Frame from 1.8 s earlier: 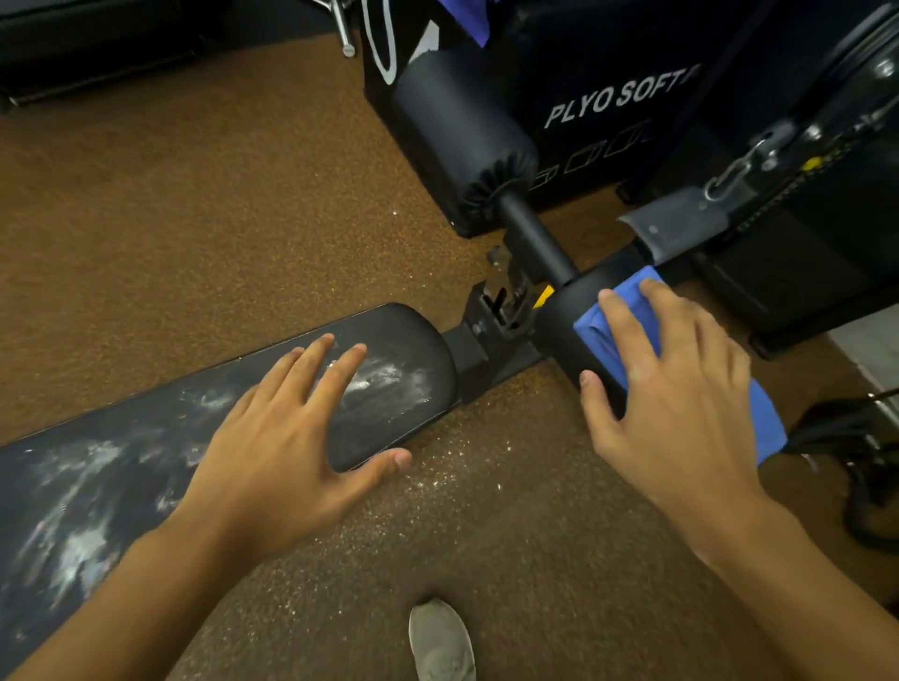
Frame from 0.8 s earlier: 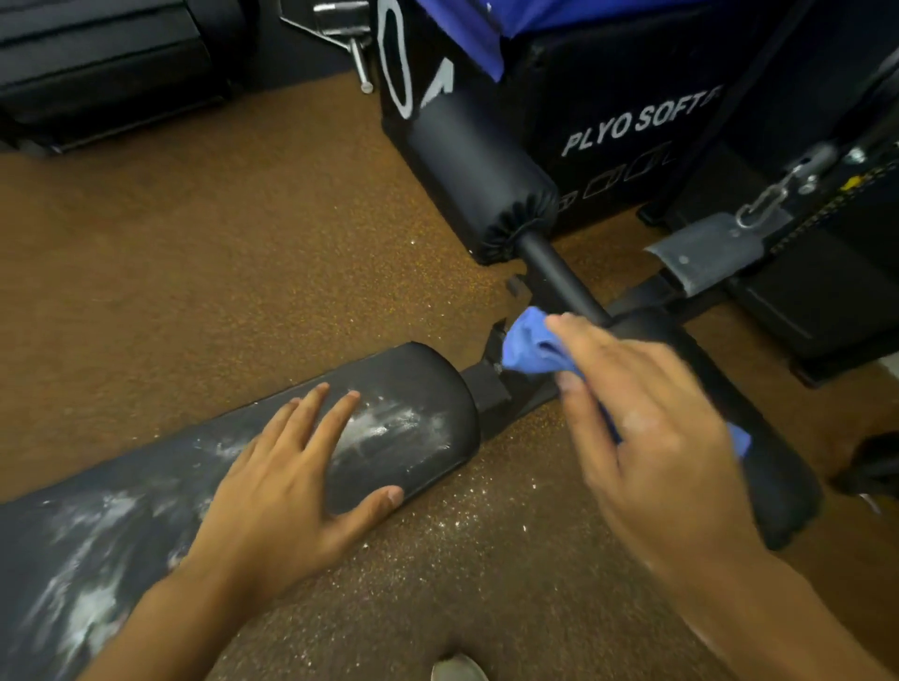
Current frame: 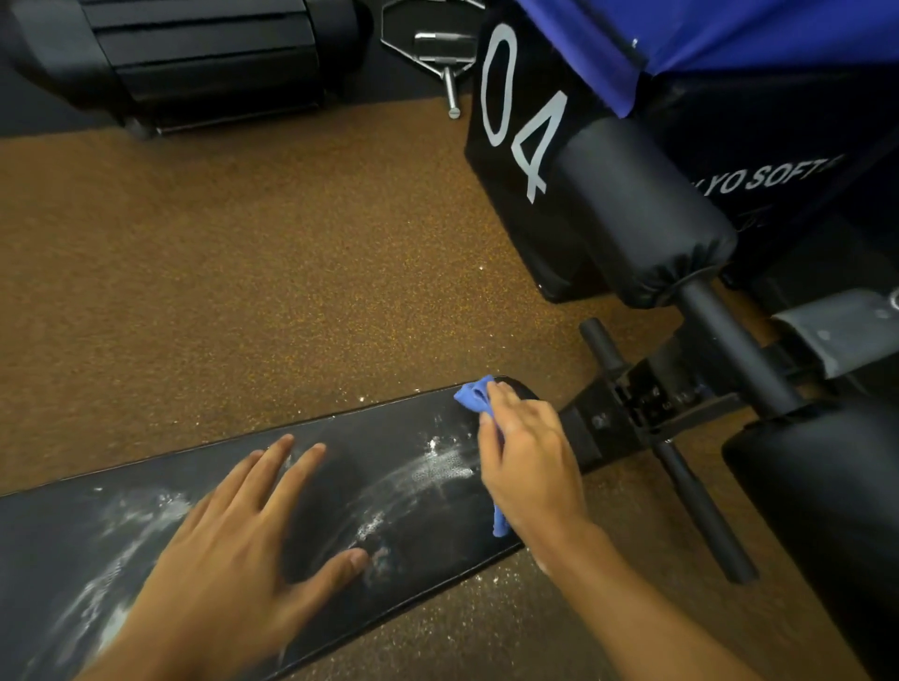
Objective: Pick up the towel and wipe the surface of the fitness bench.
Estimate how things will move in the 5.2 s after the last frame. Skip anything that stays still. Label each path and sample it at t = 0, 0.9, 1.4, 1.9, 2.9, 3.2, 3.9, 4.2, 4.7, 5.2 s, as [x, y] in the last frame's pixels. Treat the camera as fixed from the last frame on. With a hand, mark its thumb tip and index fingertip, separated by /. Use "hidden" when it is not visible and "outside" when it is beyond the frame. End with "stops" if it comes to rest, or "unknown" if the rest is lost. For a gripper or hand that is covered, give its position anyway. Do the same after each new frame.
blue folded towel: [500, 445] [492, 451] [484, 456] [480, 446] [471, 445] [466, 427] [466, 455] [429, 446] [439, 462] [444, 478]
left hand: [361, 565]/[328, 440] [324, 576]/[295, 474] [321, 570]/[290, 467] [326, 571]/[296, 466] [324, 571]/[294, 470] [326, 571]/[295, 467] [321, 568]/[291, 463] [326, 570]/[294, 467] [323, 568]/[293, 465] [322, 568]/[290, 460]
right hand: [488, 418]/[497, 388] [467, 453]/[456, 404] [463, 454]/[452, 403] [472, 436]/[472, 387] [468, 450]/[456, 399] [461, 414]/[458, 367] [476, 452]/[461, 403] [434, 438]/[422, 389] [451, 464]/[433, 411] [453, 479]/[437, 423]

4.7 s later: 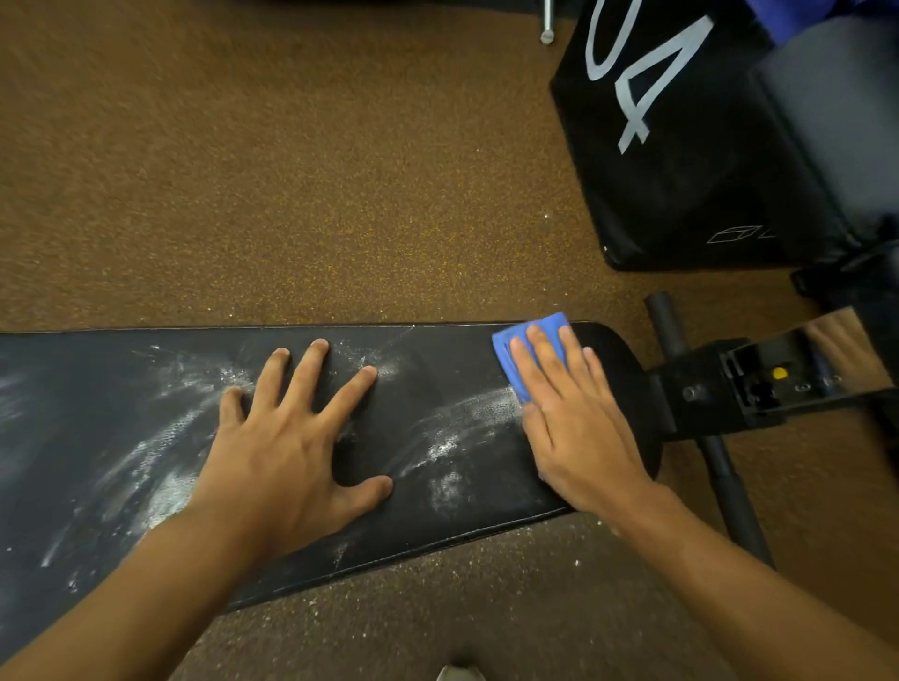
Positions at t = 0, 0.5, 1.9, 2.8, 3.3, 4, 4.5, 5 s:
blue folded towel: [553, 395] [557, 415] [583, 427] [552, 439] [548, 446] [480, 446] [458, 431] [481, 475]
left hand: [396, 482]/[368, 369] [396, 481]/[367, 363] [358, 500]/[329, 371] [314, 518]/[290, 381] stops
right hand: [536, 404]/[524, 344] [536, 420]/[528, 358] [569, 433]/[562, 370] [541, 447]/[531, 382] [534, 451]/[529, 385] [461, 448]/[464, 379] [440, 433]/[442, 368] [463, 482]/[460, 411]

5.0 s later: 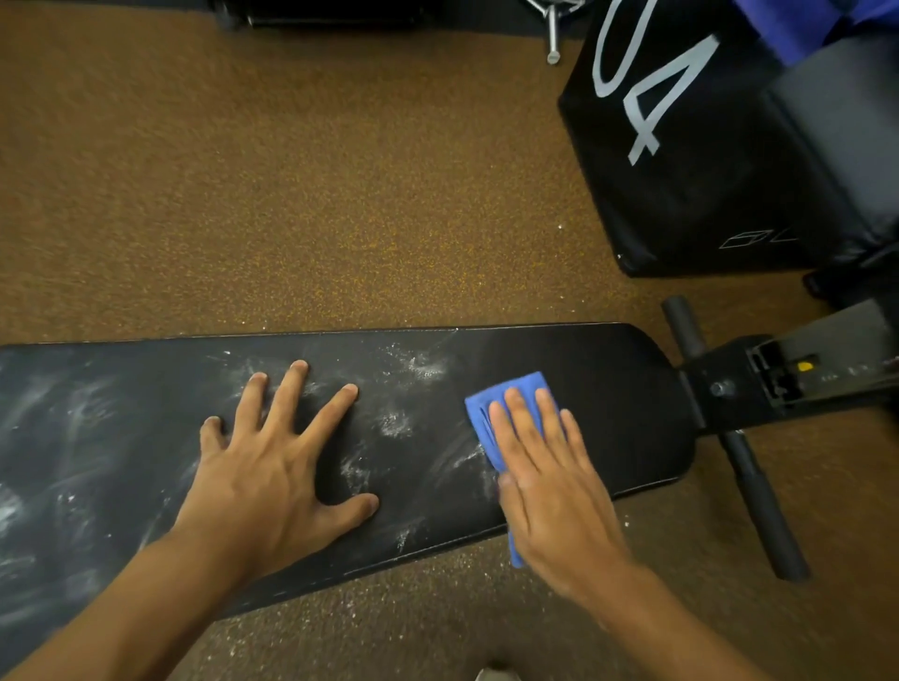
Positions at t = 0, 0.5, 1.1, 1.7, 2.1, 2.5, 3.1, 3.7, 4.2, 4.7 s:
blue folded towel: [528, 465] [555, 442] [513, 380] [484, 382] [491, 383] [487, 366] [486, 404] [487, 362] [464, 355] [445, 358]
left hand: [382, 498]/[347, 385] [380, 499]/[344, 390] [378, 504]/[343, 398] [379, 501]/[344, 395] [382, 498]/[346, 386] [345, 509]/[313, 386] [338, 511]/[304, 399] [343, 513]/[310, 401] [344, 512]/[312, 392] [343, 512]/[311, 384]
right hand: [512, 471]/[505, 406] [539, 445]/[535, 384] [496, 375]/[496, 324] [471, 387]/[459, 333] [477, 388]/[471, 332] [473, 370]/[466, 320] [473, 409]/[458, 353] [469, 354]/[468, 304] [449, 347]/[451, 301] [427, 355]/[428, 306]

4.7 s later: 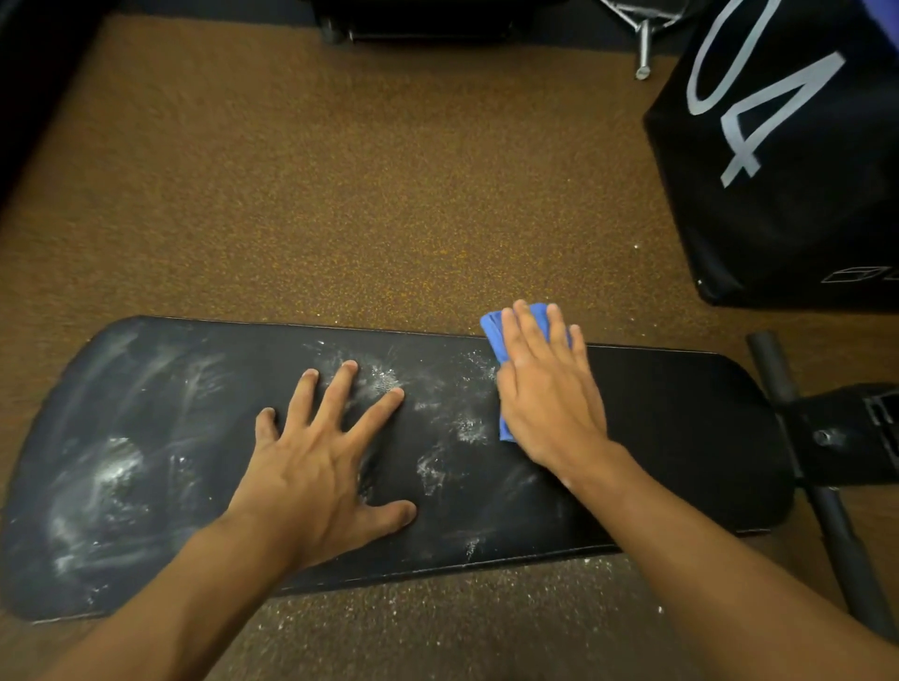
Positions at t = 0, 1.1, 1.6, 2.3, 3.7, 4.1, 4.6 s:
blue folded towel: [525, 369] [507, 436] [522, 429] [518, 416] [488, 506] [456, 490] [472, 514]
left hand: [421, 510]/[399, 381] [416, 508]/[394, 386] [414, 511]/[394, 382] [359, 552]/[350, 412] stops
right hand: [510, 365]/[511, 316] [492, 446]/[482, 381] [511, 443]/[494, 383] [498, 422]/[505, 364] [478, 522]/[468, 450] [441, 504]/[434, 432] [462, 530]/[443, 459]

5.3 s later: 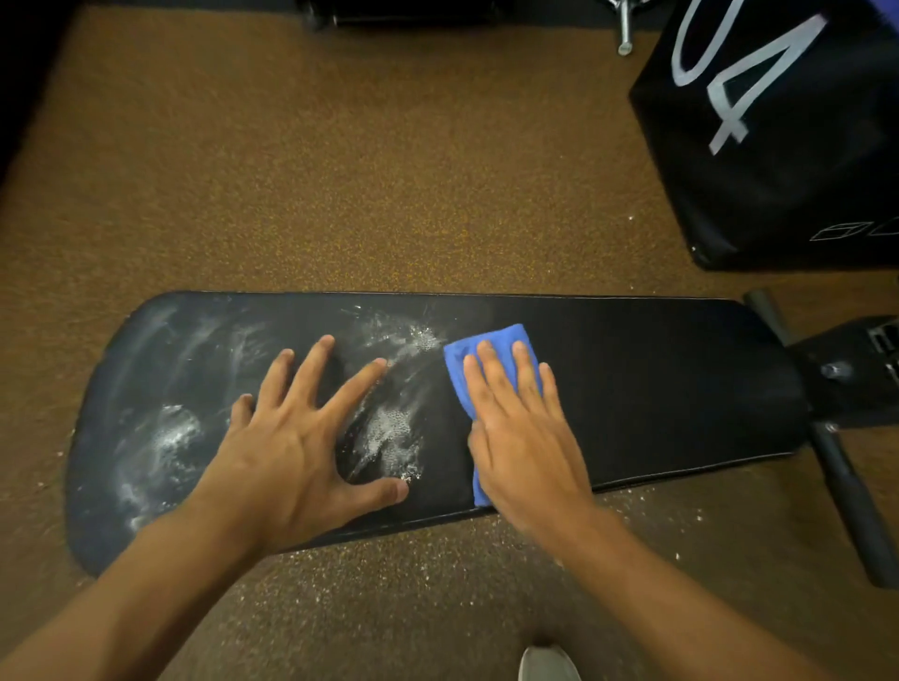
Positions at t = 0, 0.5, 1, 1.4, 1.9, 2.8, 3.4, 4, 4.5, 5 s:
blue folded towel: [499, 411] [473, 441] [455, 453] [468, 372] [480, 347] [455, 339] [452, 368] [446, 333] [424, 321] [405, 321]
left hand: [412, 494]/[383, 354] [336, 502]/[318, 365] [334, 499]/[316, 365] [332, 500]/[317, 365] [335, 494]/[316, 363] [333, 498]/[316, 366] [337, 494]/[316, 364] [338, 492]/[316, 364] stops
right hand: [483, 423]/[476, 362] [462, 452]/[448, 388] [440, 467]/[424, 402] [449, 378]/[452, 322] [464, 356]/[462, 305] [437, 347]/[436, 297] [441, 378]/[424, 324] [429, 332]/[428, 286] [405, 317]/[409, 273] [387, 319]/[394, 271]

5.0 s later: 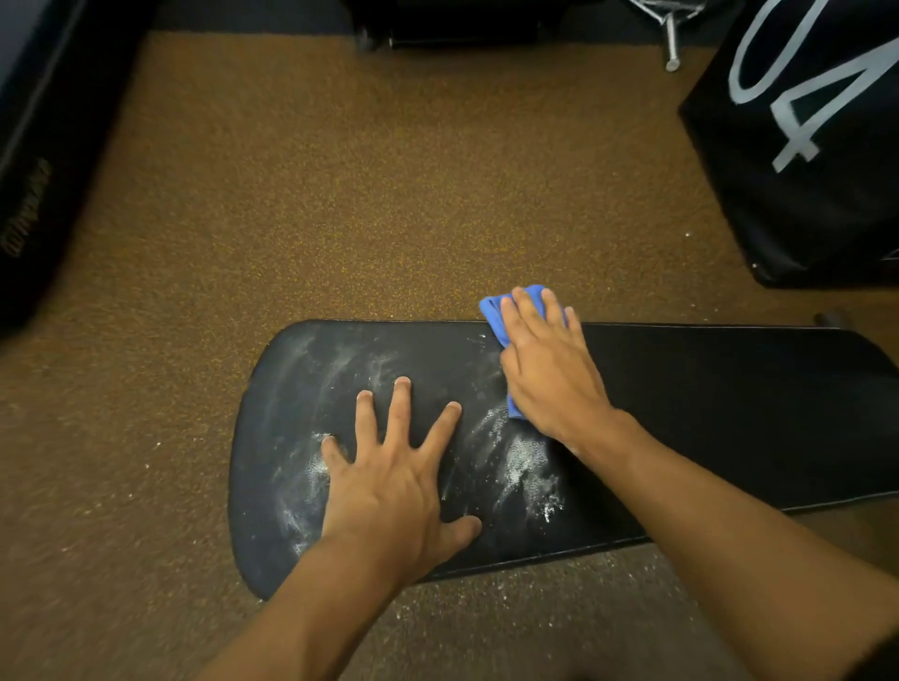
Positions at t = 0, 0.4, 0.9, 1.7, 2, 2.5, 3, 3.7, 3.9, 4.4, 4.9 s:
blue folded towel: [527, 350] [521, 354] [519, 357] [527, 380] [511, 388] [537, 424] [568, 438] [610, 432] [611, 457] [590, 444] [579, 434]
left hand: [485, 518]/[458, 395] [486, 521]/[458, 394] [455, 521]/[428, 383] [392, 505]/[361, 377] [395, 504]/[363, 381] stops
right hand: [513, 348]/[511, 300] [513, 355]/[498, 308] [507, 358]/[500, 307] [527, 389]/[501, 337] [504, 400]/[485, 348] [532, 436]/[509, 380] [564, 450]/[536, 392] [599, 442]/[588, 383] [596, 461]/[588, 401] [580, 452]/[563, 392] [566, 438]/[560, 380]

